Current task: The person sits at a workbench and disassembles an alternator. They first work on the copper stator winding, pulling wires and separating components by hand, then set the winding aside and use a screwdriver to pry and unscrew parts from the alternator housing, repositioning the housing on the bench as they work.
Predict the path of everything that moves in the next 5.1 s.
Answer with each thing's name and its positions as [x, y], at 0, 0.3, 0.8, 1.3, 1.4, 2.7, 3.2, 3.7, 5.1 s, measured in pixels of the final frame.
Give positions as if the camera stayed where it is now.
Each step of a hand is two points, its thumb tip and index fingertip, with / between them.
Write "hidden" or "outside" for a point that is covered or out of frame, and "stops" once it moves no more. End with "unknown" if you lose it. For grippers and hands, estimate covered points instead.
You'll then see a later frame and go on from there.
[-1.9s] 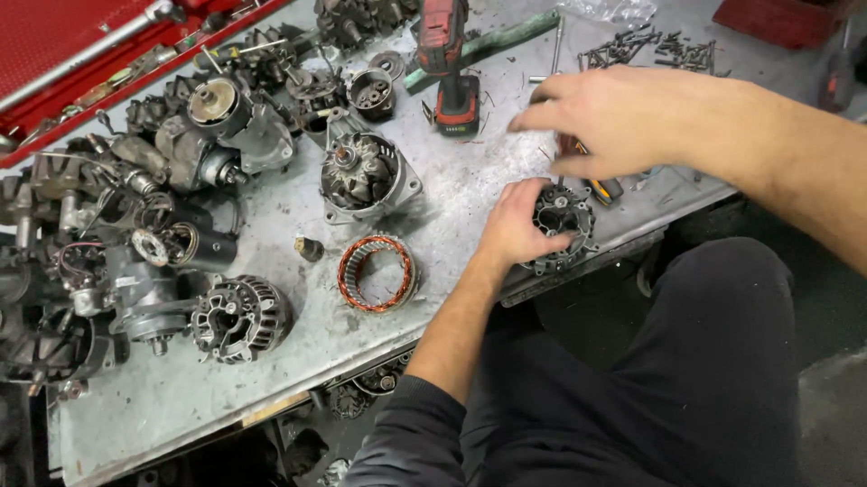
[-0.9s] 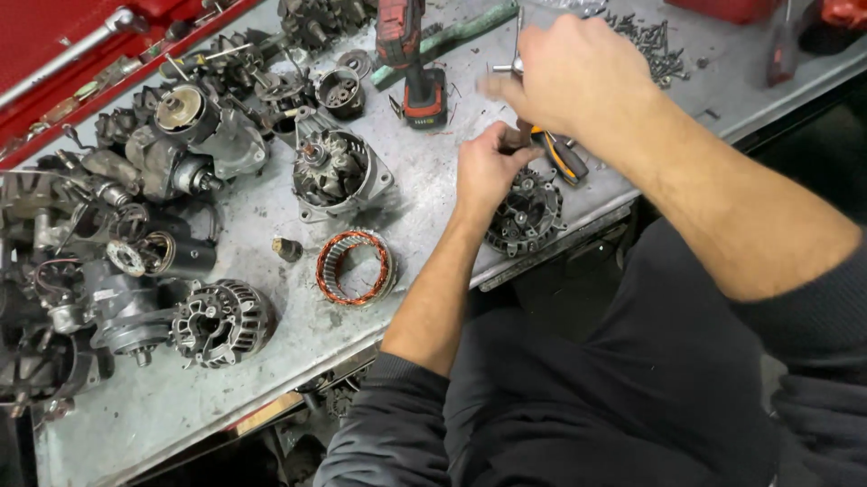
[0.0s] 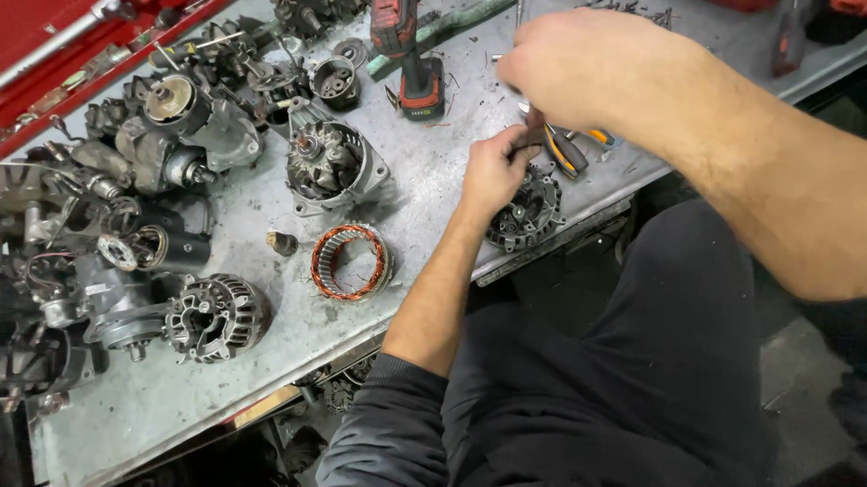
red-brown handled screwdriver: [535, 122] [514, 109] [514, 111] [523, 125] [521, 116] [534, 111] [541, 85] [629, 102] [561, 156]
left hand: [536, 149]/[530, 131] [532, 149]/[522, 134] [532, 152]/[521, 137] [533, 153]/[520, 138] [531, 152]/[521, 136] [546, 152]/[527, 135] [547, 143]/[521, 129] [520, 164]/[520, 155] [524, 226]/[523, 204]
right hand: [534, 117]/[535, 87] [520, 97]/[532, 81] [510, 124]/[519, 88] [517, 106]/[511, 84] [521, 112]/[502, 75] [510, 109]/[524, 25] [519, 107]/[538, 63] [616, 108]/[630, 74] [605, 107]/[561, 157]

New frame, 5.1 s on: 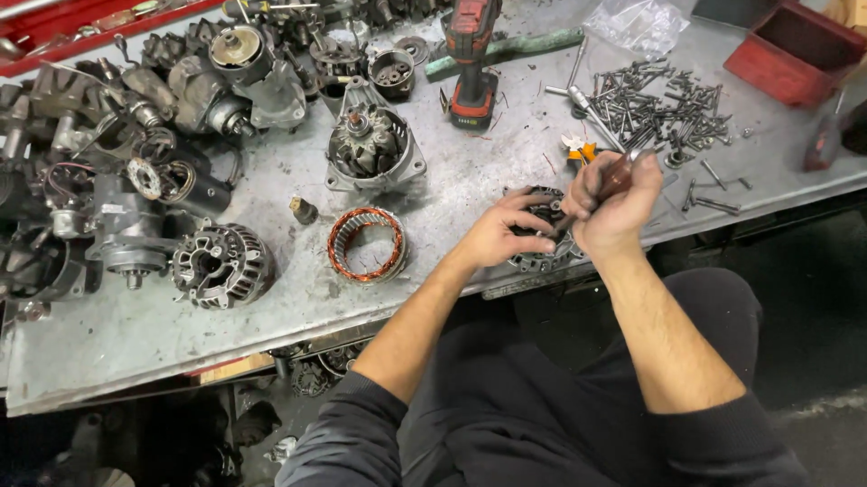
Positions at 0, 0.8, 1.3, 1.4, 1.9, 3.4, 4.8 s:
red-brown handled screwdriver: [603, 189] [569, 188] [545, 200] [549, 202] hidden [557, 214] [558, 217]
left hand: [546, 250]/[550, 230] [545, 278]/[551, 209] [539, 277]/[550, 220] [540, 277]/[547, 210] [541, 276]/[543, 206] [550, 241]/[550, 222] [554, 249]/[547, 224]
right hand: [656, 153]/[601, 191] [581, 163]/[559, 185] [535, 173]/[526, 195] [543, 158]/[553, 170] [579, 237]/[538, 221] [556, 205]/[591, 186] [550, 186]/[586, 182]

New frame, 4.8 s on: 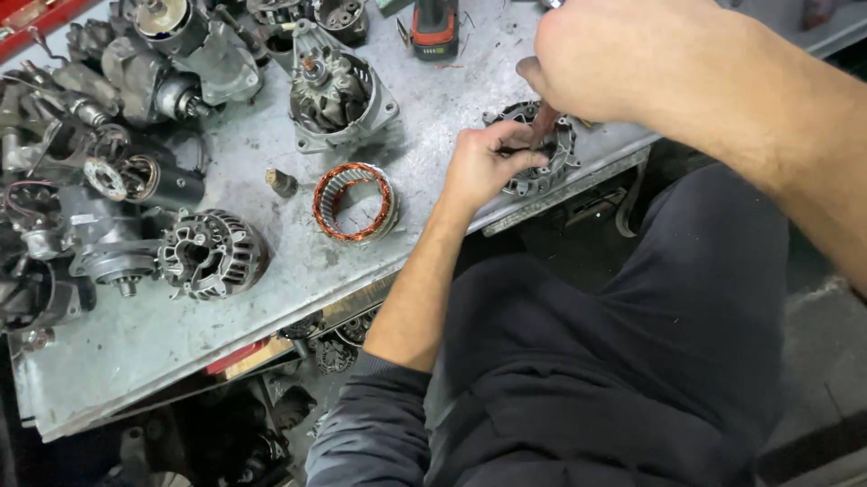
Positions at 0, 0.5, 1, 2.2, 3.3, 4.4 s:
left hand: [545, 162]/[534, 137] [546, 159]/[533, 137] [541, 157]/[533, 145] [554, 159]/[548, 138] [541, 197]/[504, 113] [535, 202]/[509, 114]
right hand: [531, 81]/[570, 70] [540, 78]/[571, 59] [554, 108]/[564, 94] [572, 39]/[568, 91] [545, 105]/[563, 104] [584, 28]/[569, 65]

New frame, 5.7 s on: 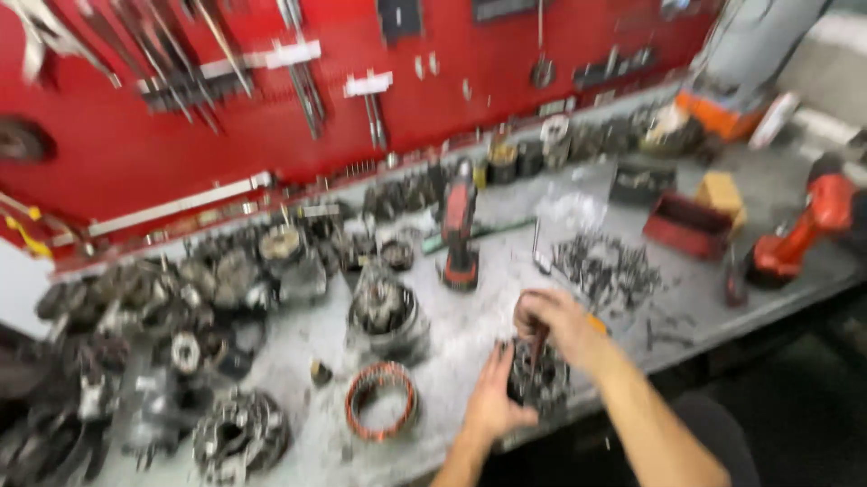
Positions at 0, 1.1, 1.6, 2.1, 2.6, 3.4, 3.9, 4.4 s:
red-brown handled screwdriver: [536, 345] [553, 359] [535, 358] [524, 379] [525, 381] [550, 358] [549, 374] [534, 372]
dark alternator rear housing with rectifier: [538, 376] [528, 378] [520, 383] [517, 400] [529, 397] [529, 379] [533, 391] [541, 385]
left hand: [534, 422]/[506, 346] [536, 438]/[506, 359] [536, 430]/[506, 359] [537, 431]/[505, 360] [535, 434]/[506, 362] [535, 435]/[506, 359] [534, 432]/[505, 360] [534, 432]/[510, 364]
right hand: [531, 302]/[531, 318] [563, 325]/[545, 346] [540, 328]/[527, 343] [516, 359]/[511, 354] [531, 364]/[526, 374] [555, 329]/[543, 342] [556, 338]/[548, 354] [529, 352]/[533, 365]

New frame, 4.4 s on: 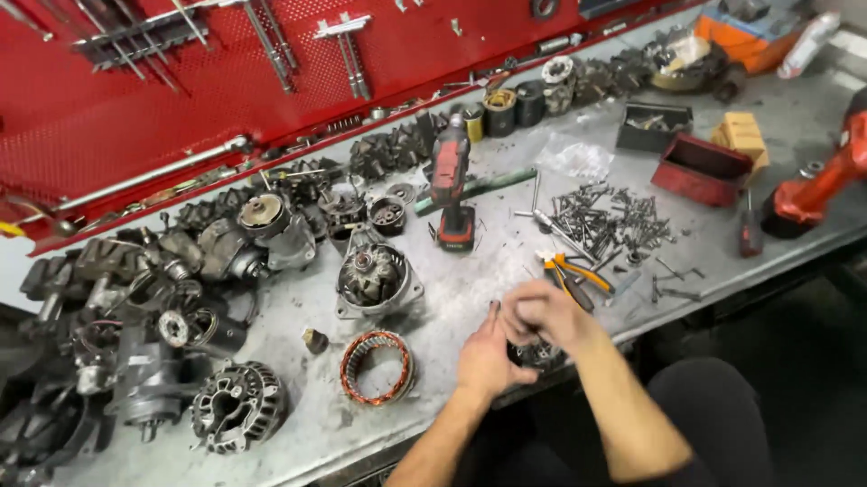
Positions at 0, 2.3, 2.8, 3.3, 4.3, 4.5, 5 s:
red-brown handled screwdriver: [528, 329] [541, 367] [539, 339] [522, 337] [521, 324] stops
dark alternator rear housing with rectifier: [534, 344] [522, 352] [522, 352] [522, 352] [522, 352] [522, 352] [510, 345]
left hand: [532, 384]/[507, 319] [543, 379]/[546, 369] [550, 351]/[548, 346] [536, 355]/[529, 337] [534, 350]/[525, 330] [530, 348]/[518, 332] [530, 349]/[517, 329]

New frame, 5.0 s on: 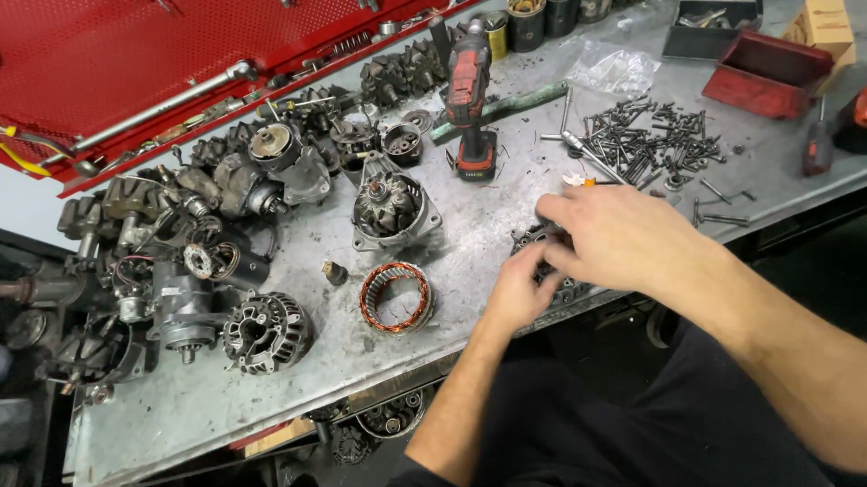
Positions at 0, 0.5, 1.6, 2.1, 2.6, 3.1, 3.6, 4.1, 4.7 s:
red-brown handled screwdriver: [558, 241] [559, 247] [668, 256] [668, 253] [666, 256] [668, 253] [647, 222] [553, 221] [553, 221]
left hand: [566, 274]/[554, 253] [548, 293]/[544, 264] [534, 306]/[529, 282] [499, 247]/[502, 244] [540, 236]/[543, 229] [542, 236]/[541, 229] [532, 236]/[539, 231] [536, 234]/[543, 228] [526, 236]/[540, 229]
right hand: [550, 249]/[564, 218] [564, 252]/[562, 224] [705, 276]/[735, 253] [709, 275]/[736, 249] [709, 275]/[736, 250] [709, 275]/[738, 251] [664, 242]/[697, 233] [585, 230]/[600, 218] [597, 234]/[601, 234]

